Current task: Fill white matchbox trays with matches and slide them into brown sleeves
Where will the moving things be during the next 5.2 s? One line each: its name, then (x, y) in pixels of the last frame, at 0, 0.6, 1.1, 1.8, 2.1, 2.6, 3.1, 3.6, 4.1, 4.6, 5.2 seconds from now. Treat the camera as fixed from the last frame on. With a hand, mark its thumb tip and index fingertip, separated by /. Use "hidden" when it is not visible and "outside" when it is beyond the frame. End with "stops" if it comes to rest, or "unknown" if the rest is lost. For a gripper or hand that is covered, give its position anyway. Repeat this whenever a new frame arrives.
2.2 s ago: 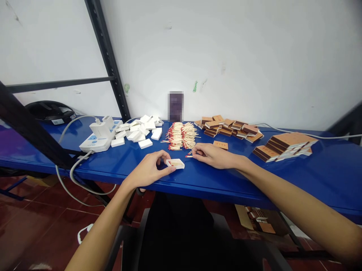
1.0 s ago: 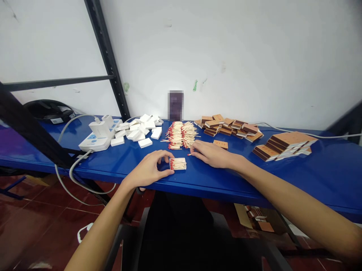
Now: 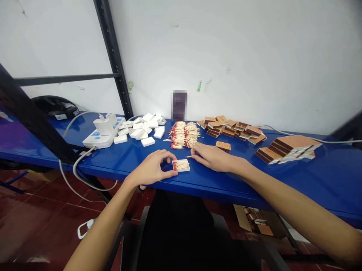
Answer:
left hand: (178, 173)/(177, 163) (179, 175)/(179, 155) (178, 172)/(182, 158) (178, 171)/(181, 160) (178, 171)/(181, 160) (178, 172)/(180, 149) (177, 171)/(180, 159) (178, 171)/(179, 164) (178, 171)/(179, 163) (178, 172)/(181, 154) (178, 172)/(180, 164)
right hand: (192, 156)/(195, 159) (191, 157)/(193, 159) (195, 144)/(197, 148) (192, 143)/(195, 148) (196, 143)/(198, 148) (183, 162)/(185, 165) (193, 148)/(194, 150) (197, 147)/(198, 149) (198, 149)/(198, 149) (190, 163)/(191, 165) (186, 164)/(188, 166)

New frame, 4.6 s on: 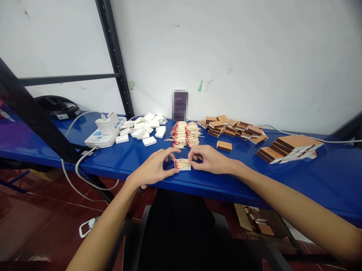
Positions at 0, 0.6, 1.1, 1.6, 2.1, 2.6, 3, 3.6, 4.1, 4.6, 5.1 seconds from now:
left hand: (179, 171)/(182, 153) (180, 171)/(181, 163) (179, 168)/(181, 157) (179, 168)/(181, 158) stops
right hand: (191, 163)/(192, 164) (187, 163)/(189, 165) (198, 145)/(197, 146) (200, 150)/(199, 149) (199, 152)/(198, 151) (196, 155)/(191, 150) (198, 152)/(194, 150) (197, 153)/(192, 151) (197, 152)/(194, 151) (198, 153)/(194, 152) (197, 154)/(195, 154)

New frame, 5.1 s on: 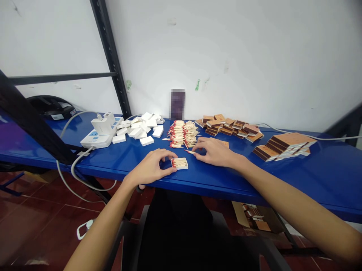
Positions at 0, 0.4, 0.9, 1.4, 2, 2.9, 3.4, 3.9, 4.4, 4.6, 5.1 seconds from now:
right hand: (194, 153)/(193, 153) (188, 146)/(190, 150) (195, 149)/(198, 153) (191, 152)/(192, 154) (192, 154)/(194, 156) (190, 153)/(194, 154) (196, 147)/(194, 147) (194, 146)/(191, 148) stops

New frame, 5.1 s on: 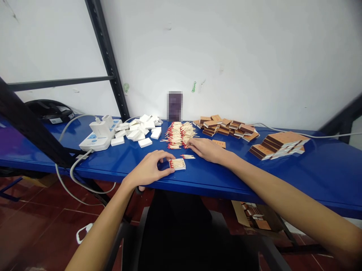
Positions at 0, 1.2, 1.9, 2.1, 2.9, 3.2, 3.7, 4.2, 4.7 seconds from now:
small bunch of red-tipped matches: (188, 157) (185, 158) (180, 162) (182, 161) (183, 158) (183, 157) (180, 161) (180, 162) hidden
right hand: (189, 146)/(189, 149) (189, 159)/(193, 161) (183, 162)/(186, 164) (187, 157)/(187, 157) (192, 159)/(194, 160) (186, 158)/(189, 160) (184, 154)/(184, 153) (184, 158)/(182, 161) (187, 152)/(182, 153)

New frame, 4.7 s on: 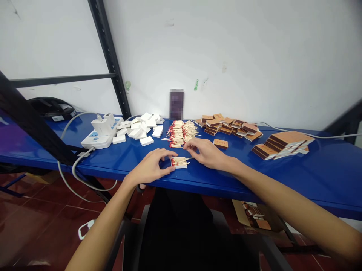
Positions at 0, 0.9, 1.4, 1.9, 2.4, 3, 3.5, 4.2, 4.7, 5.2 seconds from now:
right hand: (189, 151)/(184, 151) (186, 155)/(186, 158) (187, 159)/(188, 158) (185, 162)/(190, 165) (185, 161)/(190, 163) (181, 162)/(184, 164) (184, 162)/(187, 163) (184, 168)/(181, 164) (186, 169)/(188, 171) (186, 153)/(187, 155)

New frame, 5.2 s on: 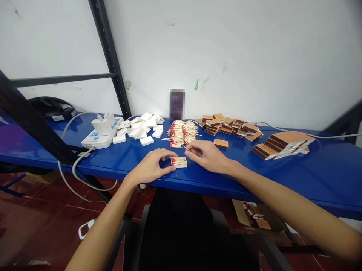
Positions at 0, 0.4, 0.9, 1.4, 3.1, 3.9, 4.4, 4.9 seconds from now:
brown matchbox sleeve: (221, 143) (220, 143) (195, 163) (192, 163) hidden (268, 143) stops
brown matchbox sleeve: hidden hidden hidden hidden hidden (246, 125) (224, 151) hidden
right hand: (186, 153)/(188, 155) (222, 147)/(218, 142) (196, 170)/(193, 162) (193, 170)/(191, 162) (257, 144)/(260, 143) (248, 129)/(243, 121) (223, 157)/(213, 147) (188, 146)/(187, 147)

